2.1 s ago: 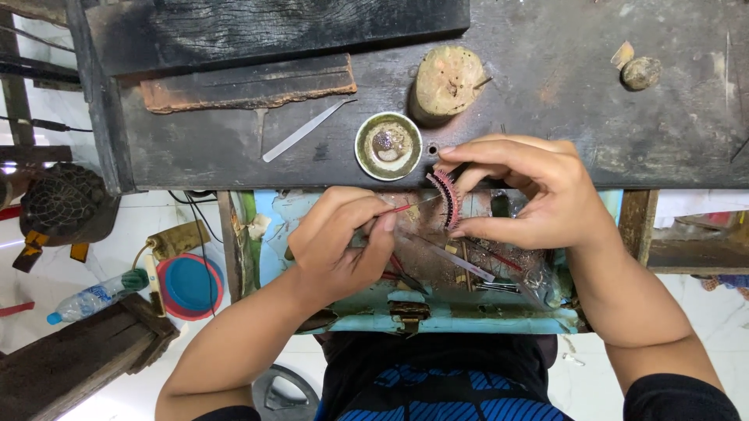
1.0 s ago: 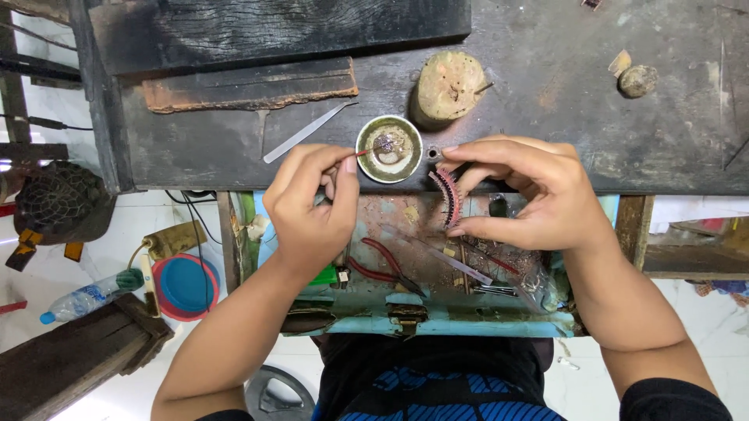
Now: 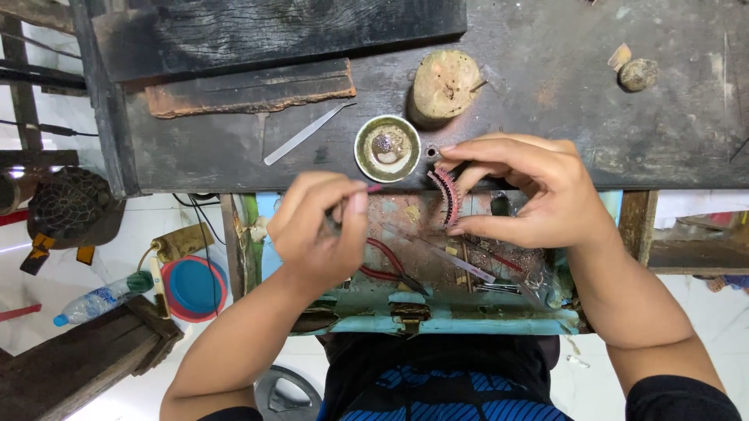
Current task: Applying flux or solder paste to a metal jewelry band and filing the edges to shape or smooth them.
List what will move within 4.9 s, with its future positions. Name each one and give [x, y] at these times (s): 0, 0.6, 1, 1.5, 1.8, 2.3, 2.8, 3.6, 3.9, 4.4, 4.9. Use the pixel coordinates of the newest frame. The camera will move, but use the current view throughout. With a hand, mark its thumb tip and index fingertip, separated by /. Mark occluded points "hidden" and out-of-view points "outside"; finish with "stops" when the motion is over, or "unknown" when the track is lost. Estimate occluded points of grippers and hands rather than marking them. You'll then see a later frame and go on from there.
thin red-handled applicator pick: [380, 187] [405, 205] [406, 204] [406, 205] [405, 207] [390, 196] [405, 210] [363, 148] [362, 147] [366, 148] [399, 207]
left hand: [357, 191]/[363, 187] [382, 217]/[385, 207] [383, 214]/[385, 206] [385, 216]/[389, 207] [381, 220]/[384, 212] [362, 206]/[365, 201] [379, 235]/[382, 219] [343, 153]/[350, 163] [344, 151]/[349, 163] [346, 152]/[352, 165] [372, 227]/[374, 218]
right hand: [451, 234]/[450, 154] [450, 234]/[446, 155] [449, 234]/[447, 155] [450, 236]/[447, 154] [451, 235]/[448, 153] [453, 237]/[449, 154] [447, 234]/[450, 174] [443, 220]/[452, 163] [444, 220]/[450, 161] [446, 220]/[449, 163] [446, 221]/[451, 168]

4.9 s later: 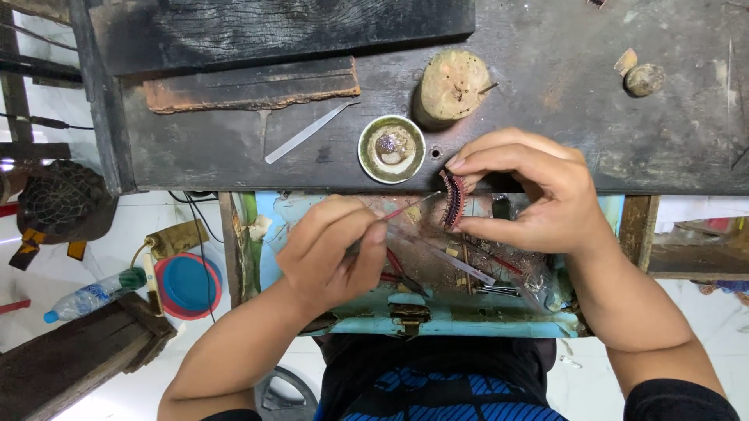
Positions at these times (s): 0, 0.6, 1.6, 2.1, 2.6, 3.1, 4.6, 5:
curved pink metal jewelry band: [455, 199] [453, 202] [453, 203] [454, 203] [453, 203] hidden [391, 254] [420, 231]
thin red-handled applicator pick: [404, 209] [411, 211] [415, 212] [416, 212] [415, 212] [342, 165] [305, 140] [305, 139]
left hand: [376, 229]/[378, 220] [392, 240]/[390, 222] [398, 240]/[396, 222] [398, 245]/[396, 221] [400, 240]/[396, 220] [315, 177]/[324, 171] [281, 134]/[289, 141] [278, 142]/[292, 137]
right hand: [450, 224]/[458, 171] [450, 226]/[458, 175] [450, 229]/[456, 175] [450, 225]/[458, 175] [449, 227]/[457, 176] [450, 208]/[459, 156] [387, 290]/[399, 217] [408, 267]/[432, 193]

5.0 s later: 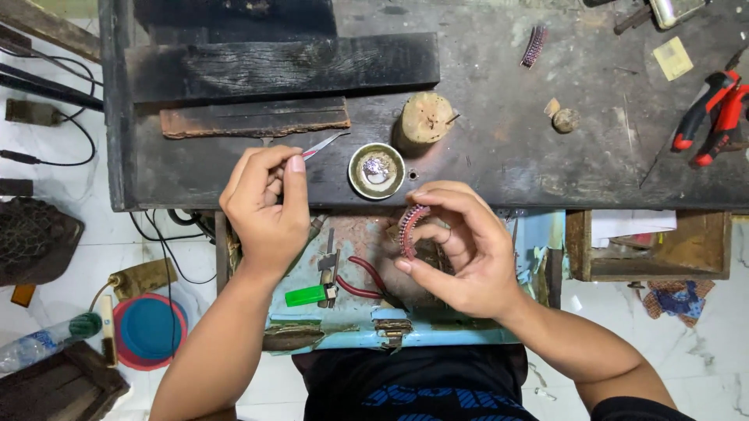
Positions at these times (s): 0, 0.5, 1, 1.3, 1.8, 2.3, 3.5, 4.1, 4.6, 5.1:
curved pink metal jewelry band: [407, 228] [447, 186] [459, 188] [446, 193] [466, 212] [464, 200] [439, 188] [433, 201] [431, 210] [430, 212]
thin red-handled applicator pick: [311, 154] [340, 166] [354, 170] [358, 172] [360, 170] [361, 171] [362, 167] [371, 195] [395, 214] [401, 211]
left hand: [289, 156]/[300, 153] [316, 166]/[325, 165] [334, 170]/[342, 169] [338, 170]/[344, 170] [340, 169]/[348, 170] [341, 171]/[348, 172] [347, 167]/[350, 178] [350, 197]/[356, 204] [379, 233]/[378, 220] [384, 230]/[383, 217]
right hand: [398, 260]/[416, 196] [421, 226]/[450, 168] [461, 191]/[468, 178] [458, 195]/[463, 185] [483, 203]/[468, 202] [483, 195]/[472, 174] [430, 223]/[443, 165] [423, 238]/[438, 171] [419, 246]/[434, 187] [417, 249]/[433, 188]

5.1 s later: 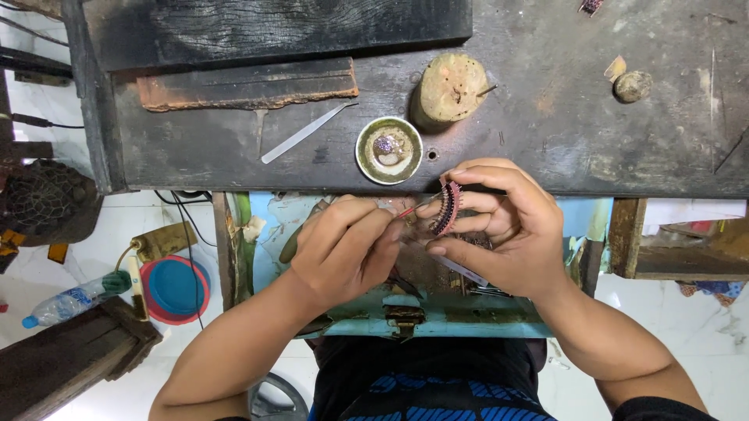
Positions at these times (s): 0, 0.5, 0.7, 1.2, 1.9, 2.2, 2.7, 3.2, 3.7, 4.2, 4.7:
thin red-handled applicator pick: [413, 208] [413, 209] [412, 210] [371, 156] [371, 154] [377, 183] [412, 204] [417, 208] [415, 206] [389, 195] [370, 159]
left hand: [393, 232]/[392, 214] [393, 237]/[392, 216] [392, 238]/[392, 214] [352, 161]/[357, 172] [354, 155]/[356, 168] [365, 184]/[364, 191] [392, 228]/[392, 210] [401, 236]/[398, 213] [399, 231]/[397, 210] [370, 210]/[371, 206] [355, 163]/[355, 175]

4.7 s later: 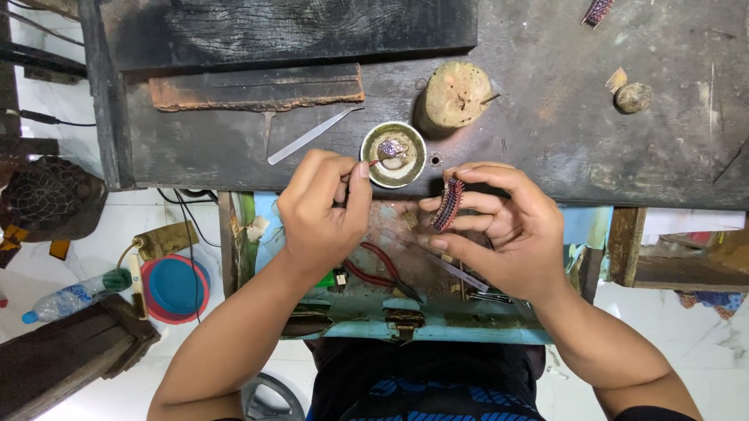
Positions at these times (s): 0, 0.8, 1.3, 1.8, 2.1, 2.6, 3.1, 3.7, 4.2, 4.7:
curved pink metal jewelry band: [449, 203] [450, 203] [447, 205] [448, 208] [451, 208] [447, 207] [446, 206] [450, 205] [484, 191] [539, 237]
thin red-handled applicator pick: [376, 163] [378, 159] [397, 202] [414, 211] [417, 209] [413, 208] [413, 208] [365, 157] [373, 163] hidden
left hand: [361, 165]/[360, 178] [360, 162]/[362, 176] [378, 216]/[376, 211] [396, 234]/[392, 219] [396, 237]/[392, 217] [394, 229]/[393, 214] [392, 232]/[391, 217] [350, 164]/[339, 141] [443, 234]/[442, 177] [501, 235]/[508, 176]
right hand: [436, 245]/[459, 181] [435, 241]/[457, 181] [432, 245]/[455, 182] [432, 249]/[455, 185] [435, 246]/[457, 185] [431, 247]/[455, 185] [433, 244]/[457, 183] [441, 248]/[469, 179] [467, 228]/[511, 161] [546, 244]/[637, 216]

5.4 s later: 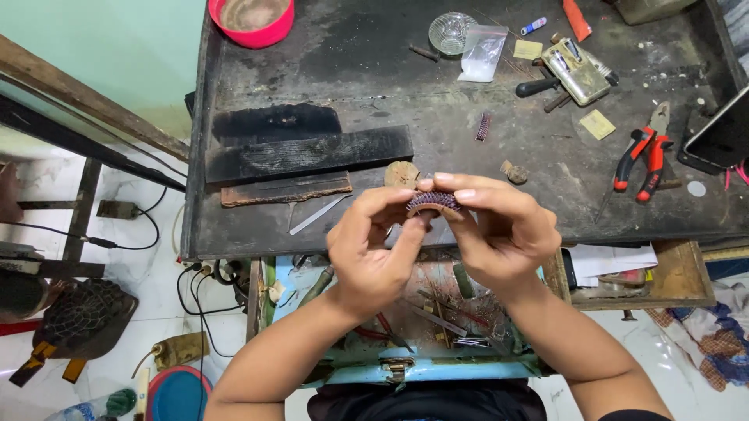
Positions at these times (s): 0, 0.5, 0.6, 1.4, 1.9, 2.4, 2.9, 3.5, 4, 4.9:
curved pink metal jewelry band: [434, 202] [423, 196] [425, 195] [432, 195] [436, 194] [427, 189] [432, 192] [444, 176] [440, 179] [435, 209]
flat metal file: [438, 320] [438, 320] [438, 320] [438, 320] [438, 320] [438, 320] [438, 320] [438, 320] [433, 324] [409, 222]
left hand: [419, 215]/[406, 196] [400, 200]/[384, 198] [401, 197]/[387, 195] [410, 200]/[396, 195] [411, 203]/[404, 197] [412, 193]/[413, 187] [427, 200]/[419, 185] [367, 246]/[366, 243] [416, 315]/[418, 312] [407, 217]/[419, 205]
right hand: [442, 205]/[460, 197] [431, 204]/[464, 190] [433, 203]/[470, 191] [441, 203]/[479, 195] [446, 204]/[483, 190] [422, 195]/[438, 174] [426, 199]/[431, 179] [430, 183]/[439, 168] [430, 185]/[437, 171] [434, 208]/[432, 197]

